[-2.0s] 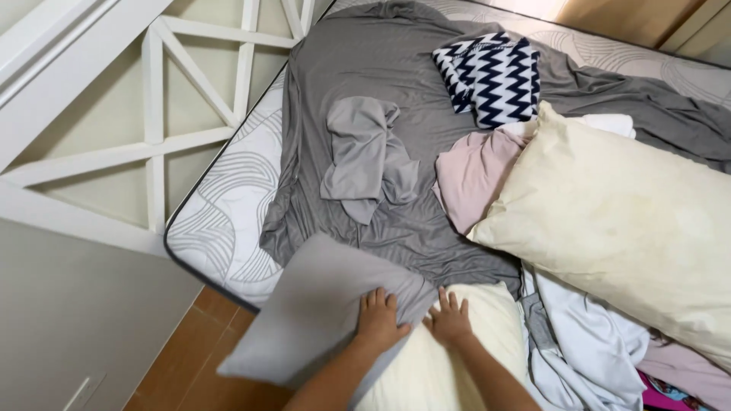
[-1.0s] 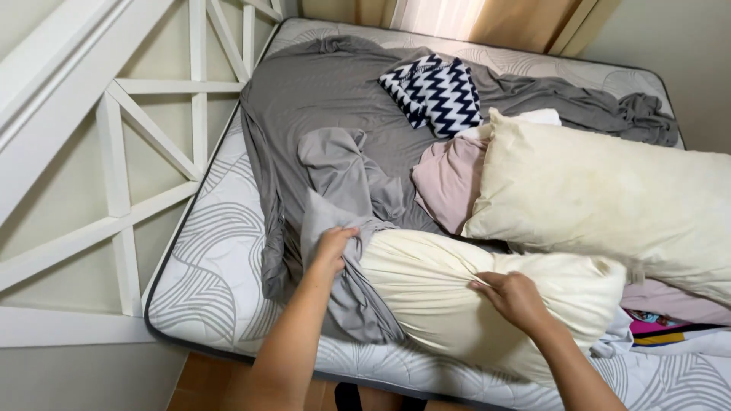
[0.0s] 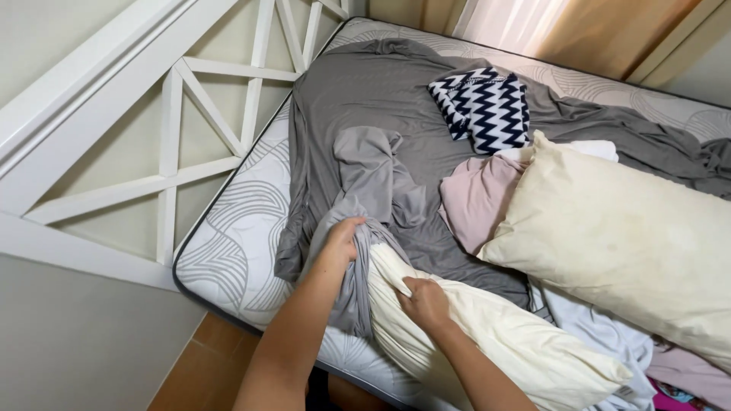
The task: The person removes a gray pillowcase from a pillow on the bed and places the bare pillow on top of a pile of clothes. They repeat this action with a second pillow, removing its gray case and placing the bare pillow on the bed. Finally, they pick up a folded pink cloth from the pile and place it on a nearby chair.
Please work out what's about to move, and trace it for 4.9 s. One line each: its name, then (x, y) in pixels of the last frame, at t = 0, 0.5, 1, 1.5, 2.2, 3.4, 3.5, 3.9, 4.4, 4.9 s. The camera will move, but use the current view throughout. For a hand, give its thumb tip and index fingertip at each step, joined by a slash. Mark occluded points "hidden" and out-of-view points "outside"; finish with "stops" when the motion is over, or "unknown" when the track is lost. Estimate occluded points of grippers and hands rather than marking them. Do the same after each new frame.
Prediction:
gray pillowcase: (346, 268) (320, 287) (343, 258) (309, 273) (292, 40) (401, 117) stops
cream pillow: (485, 337) (455, 325) (460, 281) (454, 281) (447, 274) (447, 274) (452, 263) (466, 263) (463, 289) (458, 301)
left hand: (366, 219)/(372, 221) (313, 238)/(321, 239) (353, 300)/(351, 308) (313, 306)/(302, 310) (382, 102)/(363, 50) (440, 273)/(461, 253) (440, 270)/(444, 262) (457, 284)/(454, 281) (427, 298)/(433, 260) (395, 303)/(397, 307)
right hand: (396, 293)/(402, 291) (413, 275)/(420, 276) (400, 306)/(398, 319) (424, 304)/(416, 314) (428, 332)/(424, 338) (461, 309)/(457, 315) (467, 312)/(461, 318) (480, 280)/(456, 304) (468, 303)/(461, 322) (452, 302)/(446, 316)

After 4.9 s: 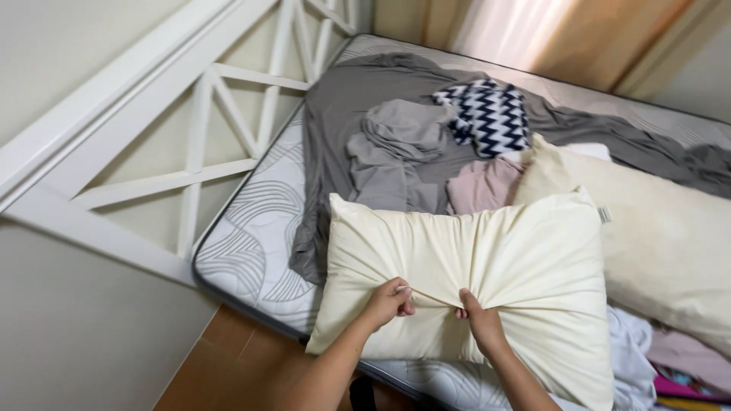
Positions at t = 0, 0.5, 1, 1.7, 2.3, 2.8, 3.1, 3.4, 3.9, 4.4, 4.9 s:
cream pillow: (468, 291) (348, 290) outside outside outside outside outside outside (280, 282) (292, 223) (266, 183)
left hand: (408, 292)/(409, 296) (332, 331)/(338, 332) outside outside outside outside outside outside (234, 349)/(245, 349) (255, 221)/(263, 222) (296, 237)/(295, 235)
right hand: (463, 290)/(458, 304) (372, 276)/(378, 289) outside outside outside outside outside outside (267, 277)/(280, 296) (286, 180)/(294, 197) (320, 202)/(312, 210)

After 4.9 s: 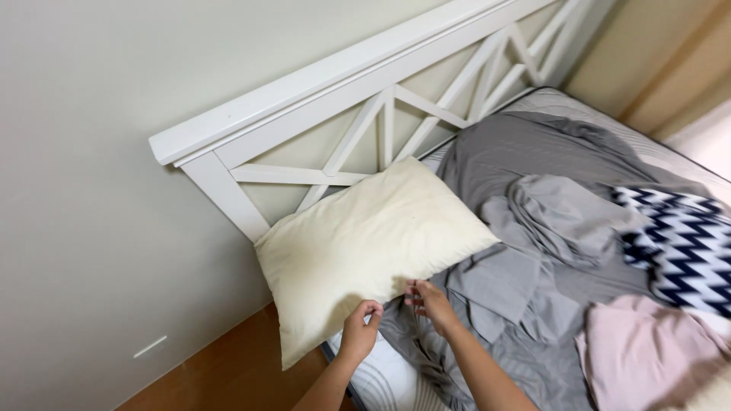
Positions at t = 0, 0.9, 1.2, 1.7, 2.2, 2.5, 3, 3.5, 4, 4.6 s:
stained cream pillow: hidden outside outside outside outside outside outside outside (383, 374) (336, 208)
left hand: (380, 311)/(379, 308) outside outside outside outside outside outside outside (337, 363)/(337, 363) (306, 205)/(306, 206)
right hand: (420, 282)/(407, 282) outside outside outside outside outside outside outside (424, 336)/(422, 358) (370, 174)/(366, 189)

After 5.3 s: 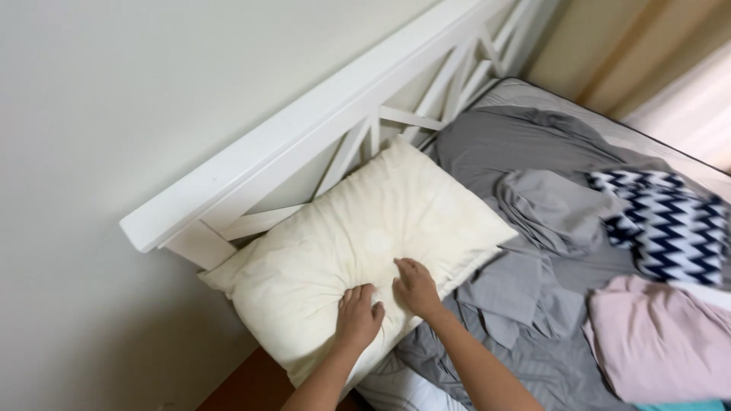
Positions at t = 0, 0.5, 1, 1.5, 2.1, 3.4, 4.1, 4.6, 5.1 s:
stained cream pillow: (360, 257) (397, 233) stops
left hand: (380, 305)/(373, 290) outside outside outside outside outside outside outside outside
right hand: (397, 280)/(398, 263) (482, 402)/(481, 384) outside outside outside outside unknown

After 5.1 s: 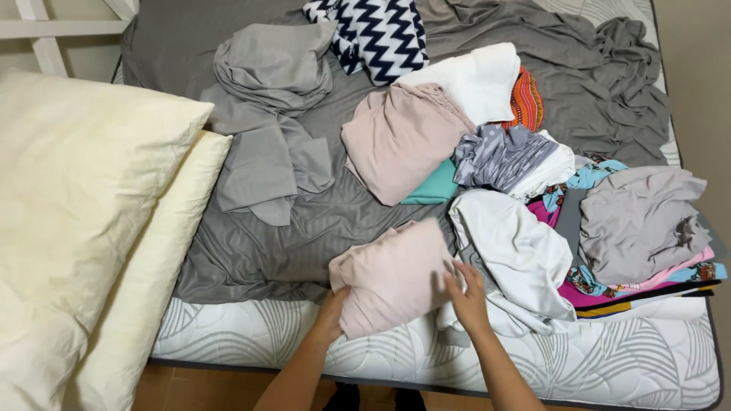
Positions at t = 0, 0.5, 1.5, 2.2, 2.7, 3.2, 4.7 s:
loosely folded pink sheet: (392, 277) (394, 289) (388, 295) (388, 295) hidden hidden hidden
folded pink sheet: (403, 139) (403, 139) (409, 161) (437, 168) (389, 269) (383, 278) outside
left hand: (352, 289)/(355, 285) (366, 297)/(349, 294) (402, 296)/(398, 277) (366, 236)/(375, 234) (352, 279)/(320, 262) (354, 292)/(310, 272) outside
right hand: (446, 277)/(454, 262) (425, 273)/(451, 256) (424, 188)/(439, 197) (471, 188)/(466, 178) (431, 312)/(430, 312) (421, 286)/(454, 277) outside

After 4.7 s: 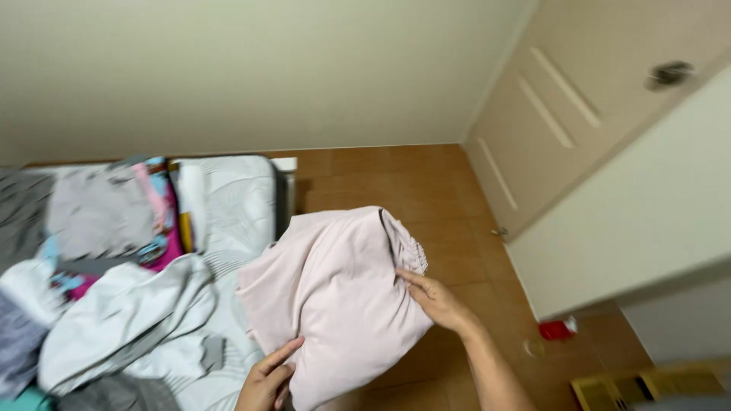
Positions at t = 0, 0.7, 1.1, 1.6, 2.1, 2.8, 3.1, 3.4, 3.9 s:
folded pink sheet: (337, 299) outside outside outside outside outside outside outside outside
left hand: (288, 366)/(301, 344) outside outside outside outside outside outside outside outside
right hand: (407, 285)/(397, 264) outside outside outside outside outside outside outside outside

